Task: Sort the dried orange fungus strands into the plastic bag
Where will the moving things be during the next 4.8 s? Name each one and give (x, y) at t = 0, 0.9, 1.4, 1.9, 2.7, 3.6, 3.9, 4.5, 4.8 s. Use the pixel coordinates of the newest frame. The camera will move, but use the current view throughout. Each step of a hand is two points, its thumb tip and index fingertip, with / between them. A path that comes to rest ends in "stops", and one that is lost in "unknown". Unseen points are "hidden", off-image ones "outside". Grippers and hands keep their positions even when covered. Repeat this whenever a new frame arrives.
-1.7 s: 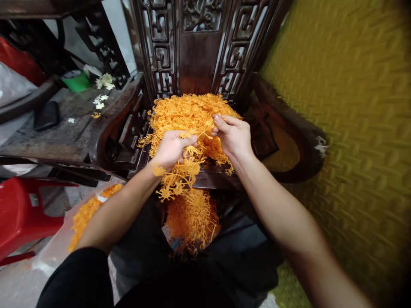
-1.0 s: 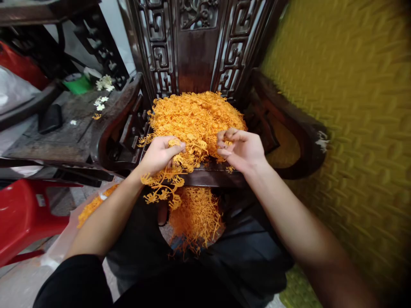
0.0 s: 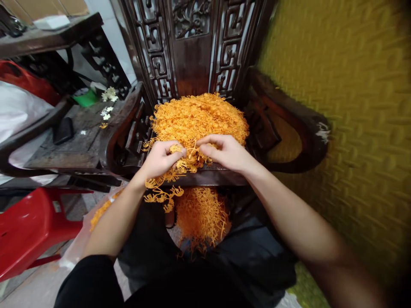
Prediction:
bunch of branching orange strands: (170, 175) (179, 179) (179, 173) (169, 174) (190, 156) (193, 161) (194, 151) (174, 154) (183, 159)
left hand: (188, 150)/(179, 161) (192, 158)/(183, 166) (188, 132)/(185, 142) (168, 121)/(166, 134) (198, 140)/(193, 141) (203, 148)/(193, 151) (197, 145)/(183, 146) (175, 139)/(168, 140) (191, 144)/(183, 145)
right hand: (195, 146)/(198, 150) (194, 144)/(196, 136) (203, 141)/(197, 136) unknown

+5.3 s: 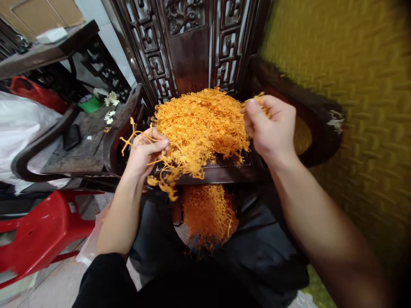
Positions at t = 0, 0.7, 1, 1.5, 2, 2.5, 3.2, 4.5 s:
bunch of branching orange strands: (168, 157) (170, 158) (169, 157) (172, 159) (179, 160) (187, 160) (186, 167) (177, 178)
left hand: (174, 143)/(164, 145) (174, 142)/(166, 143) (174, 141)/(167, 142) (178, 141)/(172, 142) (195, 151)/(190, 138) (206, 159)/(196, 153) (195, 167)/(189, 163) (196, 186)/(188, 182)
right hand: (238, 106)/(235, 121) (215, 126)/(213, 121) (223, 116)/(221, 132) (193, 158)/(195, 151) (194, 145)/(203, 155) (198, 133)/(207, 149) (215, 134)/(213, 129) (231, 110)/(238, 120)

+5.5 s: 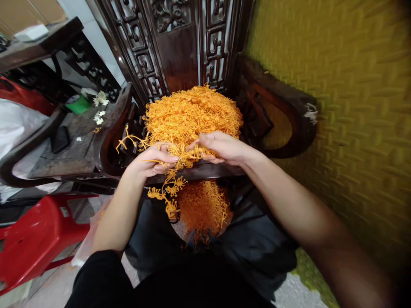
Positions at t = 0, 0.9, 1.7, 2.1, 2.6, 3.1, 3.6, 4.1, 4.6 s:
bunch of branching orange strands: (173, 163) (173, 160) (165, 165) (170, 162) (177, 157) (179, 155) (177, 150) (184, 153) (182, 148)
left hand: (179, 161)/(176, 160) (178, 150)/(168, 153) (177, 159)/(169, 158) (182, 155)/(168, 155) (191, 153)/(184, 154) (185, 138)/(180, 141) (167, 129)/(164, 128) (184, 142)/(183, 136) (180, 137)/(176, 135)
right hand: (197, 132)/(196, 151) (188, 161)/(184, 148) (249, 87)/(243, 106) (212, 114)/(211, 103) (184, 145)/(188, 147) (184, 137)/(190, 129) (199, 115)/(200, 119) (184, 141)/(184, 136) (191, 134)/(192, 133)

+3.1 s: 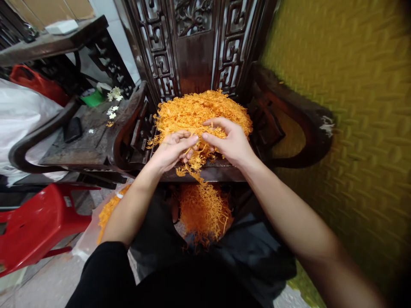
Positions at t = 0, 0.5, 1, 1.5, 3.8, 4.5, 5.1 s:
bunch of branching orange strands: (193, 154) (190, 149) (196, 153) (195, 148) (217, 155) (224, 152) (235, 137)
left hand: (202, 137)/(194, 140) (182, 128)/(179, 127) (198, 142)/(197, 136) (194, 136)/(190, 135) (196, 132)/(186, 138) (169, 120)/(171, 128) unknown
right hand: (199, 137)/(205, 129) (218, 117)/(216, 121) (198, 141)/(198, 136) (205, 135)/(206, 134) (206, 131)/(215, 134) (221, 131)/(229, 129) (233, 122)/(241, 124)

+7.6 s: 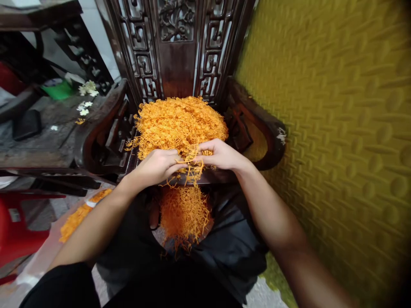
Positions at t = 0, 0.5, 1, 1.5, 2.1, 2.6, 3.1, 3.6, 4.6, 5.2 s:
bunch of branching orange strands: (190, 166) (170, 172) (159, 170) (167, 169) (171, 173) (151, 158) (153, 159) (147, 144) (169, 151) (149, 144)
left hand: (186, 166)/(178, 170) (173, 162)/(165, 171) (157, 158)/(152, 166) (167, 155)/(161, 164) (174, 161)/(167, 170) (149, 144)/(146, 153) (156, 137)/(152, 148) (152, 120)/(158, 136) (186, 143)/(175, 157) (171, 137)/(160, 153)
right hand: (193, 161)/(195, 160) (200, 140)/(209, 149) (211, 138)/(204, 135) (197, 127)/(198, 141) (177, 163)/(176, 166) (210, 135)/(204, 129) (176, 148)/(178, 151) (168, 146)/(172, 155) (182, 138)/(190, 153) (201, 128)/(199, 134)

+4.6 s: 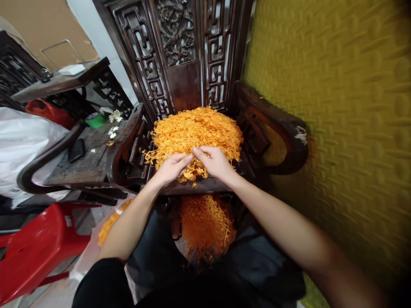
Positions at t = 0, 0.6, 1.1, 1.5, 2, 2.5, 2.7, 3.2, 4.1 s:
bunch of branching orange strands: (180, 163) (163, 158) (164, 160) (160, 157) (151, 153) (144, 144) (141, 141) (145, 149) (177, 162)
left hand: (195, 154)/(187, 167) (181, 150)/(173, 164) (183, 153)/(172, 165) (182, 153)/(173, 167) (175, 144)/(176, 157) unknown
right hand: (191, 149)/(201, 162) (209, 138)/(208, 144) (200, 136)/(202, 152) (205, 137)/(208, 144) (182, 159)/(186, 163) (185, 163)/(190, 172) (190, 156)/(187, 155) (202, 144)/(205, 146) (192, 153)/(194, 155)

